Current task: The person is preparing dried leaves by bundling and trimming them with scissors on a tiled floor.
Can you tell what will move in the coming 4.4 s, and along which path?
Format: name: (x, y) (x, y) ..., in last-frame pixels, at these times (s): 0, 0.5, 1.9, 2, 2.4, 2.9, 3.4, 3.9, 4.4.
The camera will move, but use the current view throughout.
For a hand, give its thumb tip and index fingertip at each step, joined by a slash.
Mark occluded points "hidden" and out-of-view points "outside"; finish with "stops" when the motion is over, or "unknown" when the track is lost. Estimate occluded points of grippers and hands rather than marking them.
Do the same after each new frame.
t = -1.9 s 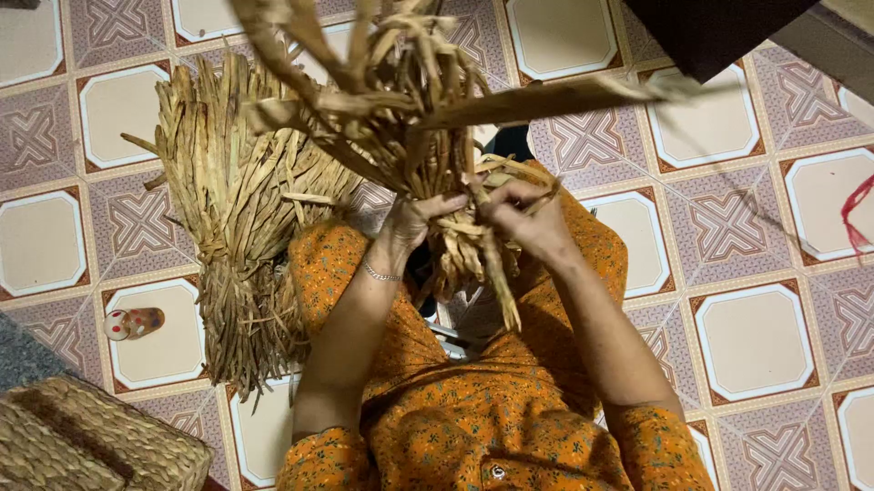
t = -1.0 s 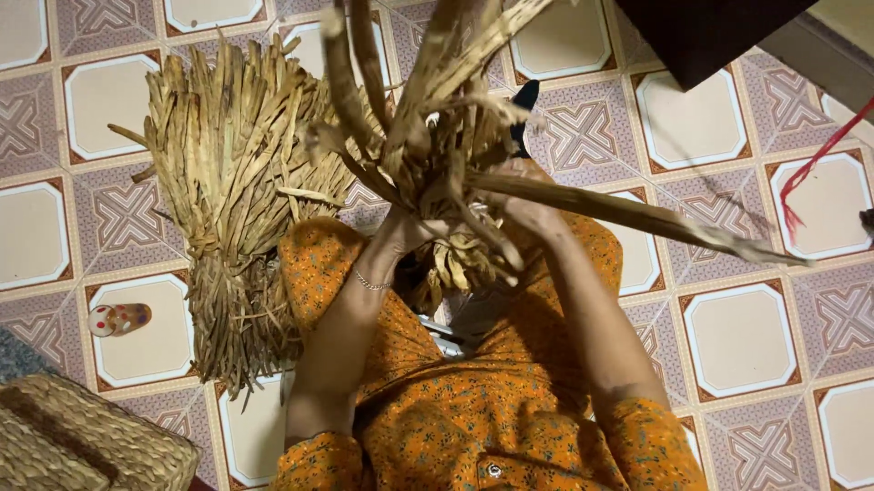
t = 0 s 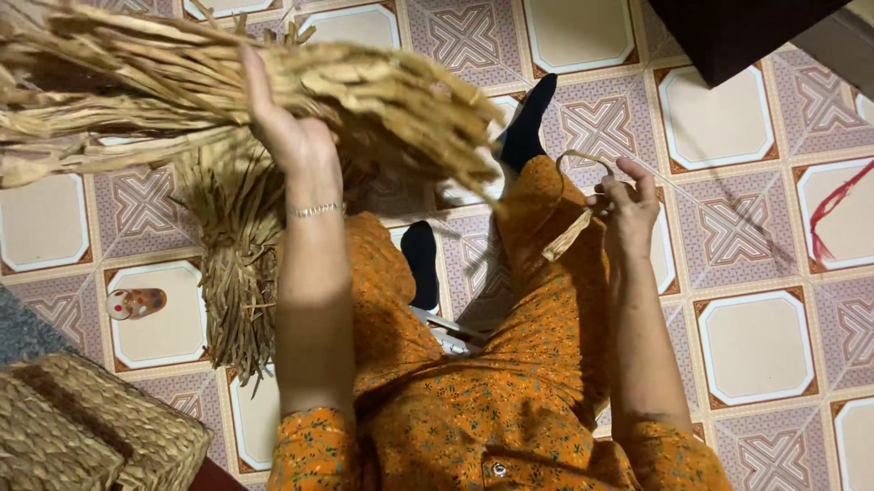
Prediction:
large bundle of dried leaves: (259, 102) (326, 214) (360, 219) (366, 211) (385, 167) stops
single dried leaf strip: (584, 211) (561, 223) (563, 188) (563, 193) (516, 161) (438, 247) (485, 239) (499, 270) (526, 209)
left hand: (244, 62)/(242, 45) (257, 216)/(272, 198) (293, 199)/(290, 182) (296, 207)/(290, 191) (351, 205)/(356, 185) (391, 186)/(410, 193) (487, 258)/(488, 255) (458, 221)/(457, 201) (464, 220)/(466, 207)
right hand: (608, 183)/(621, 164) (586, 202)/(581, 187) (565, 187)/(572, 187) (568, 188)/(571, 187) (526, 182)/(526, 172) (459, 267)/(459, 273) (492, 219)/(484, 230) (534, 213)/(519, 230) (510, 200)/(516, 187)

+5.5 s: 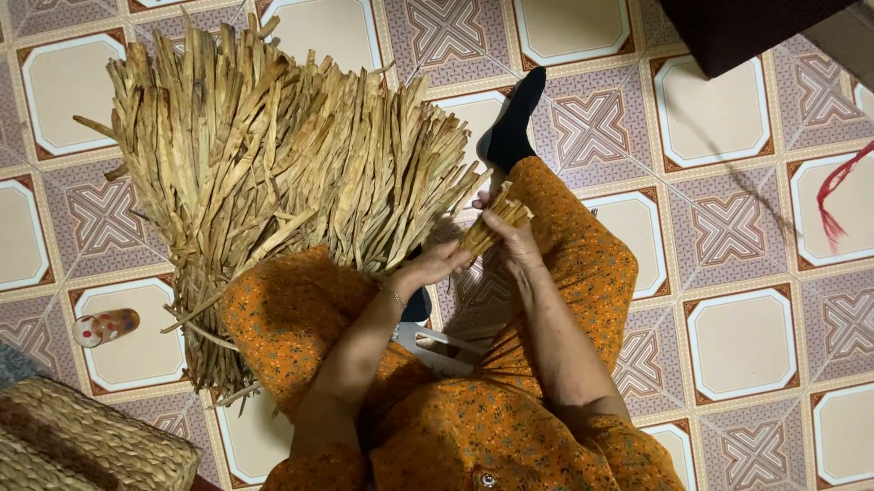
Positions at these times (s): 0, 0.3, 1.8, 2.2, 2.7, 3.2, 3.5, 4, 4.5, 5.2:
small bundle of dried leaves: (485, 232) (476, 240) (480, 235) (474, 236) (468, 248) (464, 266) (463, 247) (470, 236) (462, 241) (462, 248)
left hand: (467, 252)/(463, 246) (449, 222)/(447, 216) (458, 234)/(459, 229) (468, 216)/(471, 211) (428, 190)/(430, 190) (406, 182)/(392, 164) (434, 183)/(435, 167) (449, 215)/(454, 213) (444, 206)/(443, 202) (398, 170)/(386, 166)
right hand: (486, 213)/(487, 201) (504, 201)/(502, 213) (488, 204)/(487, 199) (483, 208)/(485, 197) (503, 201)/(496, 210) (490, 211)/(492, 237) (485, 198)/(484, 190) (499, 193)/(490, 196) (490, 194)/(491, 205) (498, 189)/(493, 211)

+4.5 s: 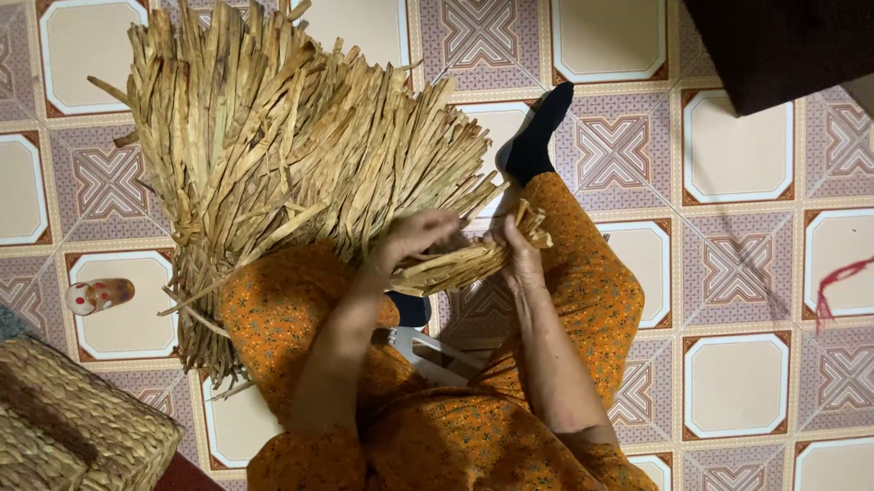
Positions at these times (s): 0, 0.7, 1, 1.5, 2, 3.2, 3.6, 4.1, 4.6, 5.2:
small bundle of dried leaves: (471, 262) (470, 268) (478, 256) (482, 240) (481, 242) (476, 247) (482, 243) (473, 247) (473, 257) (477, 240)
left hand: (456, 224)/(455, 218) (412, 178)/(401, 173) (446, 222)/(437, 217) (461, 236)/(455, 232) (460, 246)/(462, 235) (450, 211)/(447, 195) (462, 231)/(462, 222) (463, 210)/(459, 205) (449, 198)/(445, 180) (460, 214)/(450, 209)
right hand: (506, 217)/(504, 228) (513, 212)/(505, 234) (525, 203)/(511, 197) (505, 215)/(506, 207) (499, 223)/(493, 212) (520, 200)/(504, 193) (514, 210)/(499, 198) (498, 219)/(496, 215) (500, 216)/(497, 234) (522, 197)/(508, 193)

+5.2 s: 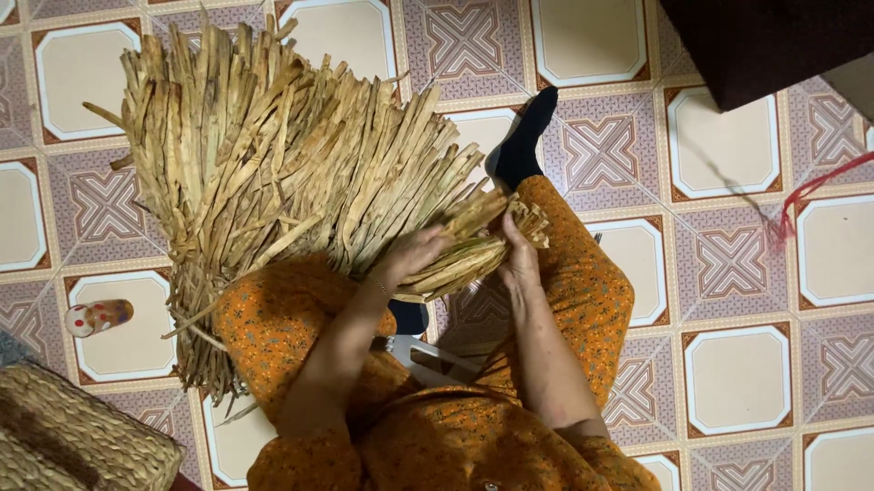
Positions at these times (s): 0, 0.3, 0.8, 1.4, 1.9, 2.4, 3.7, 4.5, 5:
small bundle of dried leaves: (467, 259) (470, 259) (475, 263) (461, 266) (460, 270) (462, 261) (468, 255) (467, 262) (471, 280)
left hand: (449, 234)/(440, 229) (457, 235)/(459, 234) (476, 246)/(478, 238) (441, 214)/(428, 196) (437, 214)/(427, 209) (434, 202)/(427, 195) (460, 224)/(457, 224) (468, 207)/(474, 190) (496, 236)/(490, 218)
right hand: (508, 216)/(496, 212) (496, 224)/(498, 223) (491, 243)/(487, 232) (481, 237)/(481, 232) (483, 232)/(481, 241) (500, 218)/(494, 219) (488, 227)/(490, 221) (480, 238)/(479, 233) (486, 257)/(489, 240)

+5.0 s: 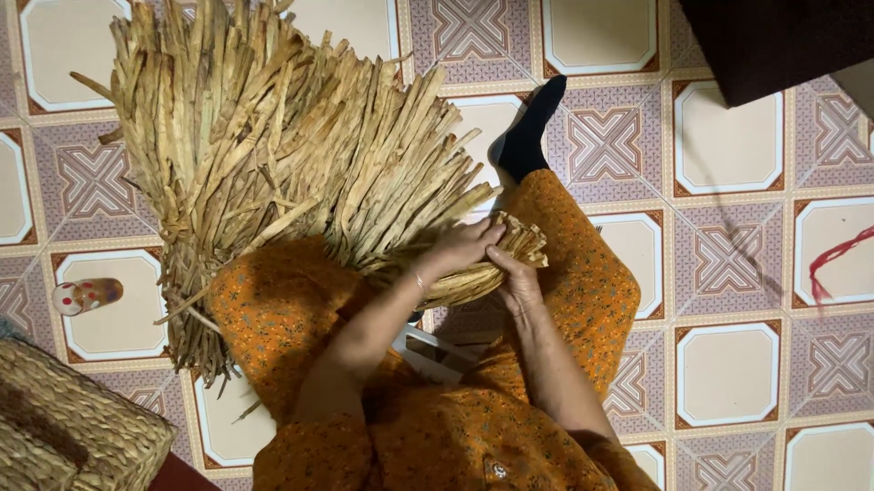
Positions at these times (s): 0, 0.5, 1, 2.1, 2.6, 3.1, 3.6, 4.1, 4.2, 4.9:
small bundle of dried leaves: (475, 273) (464, 266) (465, 253) (476, 246) (474, 249) (472, 256) (471, 253) (472, 260) (473, 264) (475, 254)
left hand: (502, 229)/(496, 210) (459, 215)/(442, 179) (434, 205)/(434, 191) (452, 234)/(446, 238) (471, 219)/(443, 245) (490, 219)/(460, 244) (445, 192)/(445, 187) (460, 210)/(462, 182) (464, 222)/(465, 199) (479, 222)/(473, 227)
right hand: (492, 250)/(494, 233) (492, 239)/(486, 243) (502, 219)/(490, 227) (495, 214)/(497, 208) (487, 222)/(489, 216) (484, 226)/(492, 216) (497, 225)/(500, 220) (491, 253)/(491, 247) (490, 258)/(489, 257) (503, 226)/(505, 221)

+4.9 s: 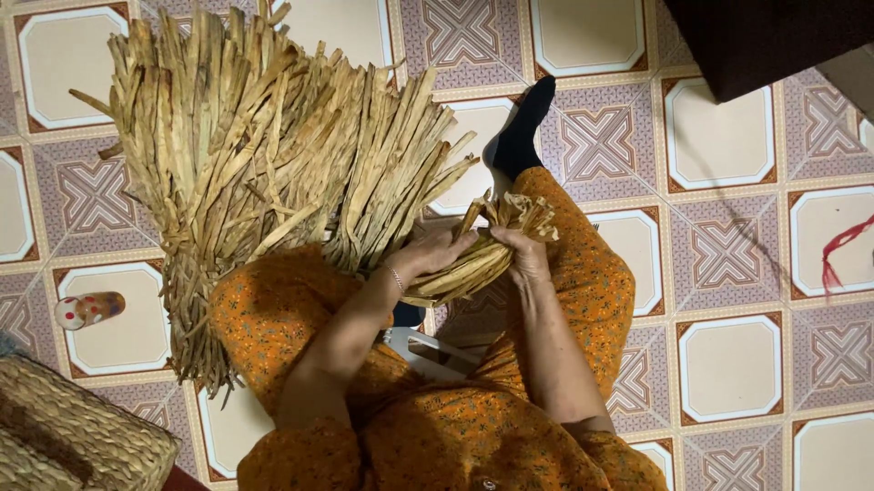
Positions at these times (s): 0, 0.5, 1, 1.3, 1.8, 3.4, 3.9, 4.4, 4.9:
small bundle of dried leaves: (471, 262) (466, 266) (470, 252) (570, 193) (718, 136) (743, 102) (575, 125) (519, 105) (419, 144)
left hand: (473, 230)/(469, 236) (473, 234)/(466, 230) (419, 206)/(426, 225) (403, 226)/(403, 233) (378, 255)/(369, 245) (295, 124)/(182, 115) (576, 222)/(547, 73) (529, 132)/(518, 113) (395, 60)/(387, 56)
right hand: (497, 234)/(499, 229) (473, 252)/(474, 239) (505, 215)/(511, 206) (655, 145)/(664, 123) outside outside (568, 107)/(594, 60) (517, 124)/(530, 46) (446, 241)/(449, 135)

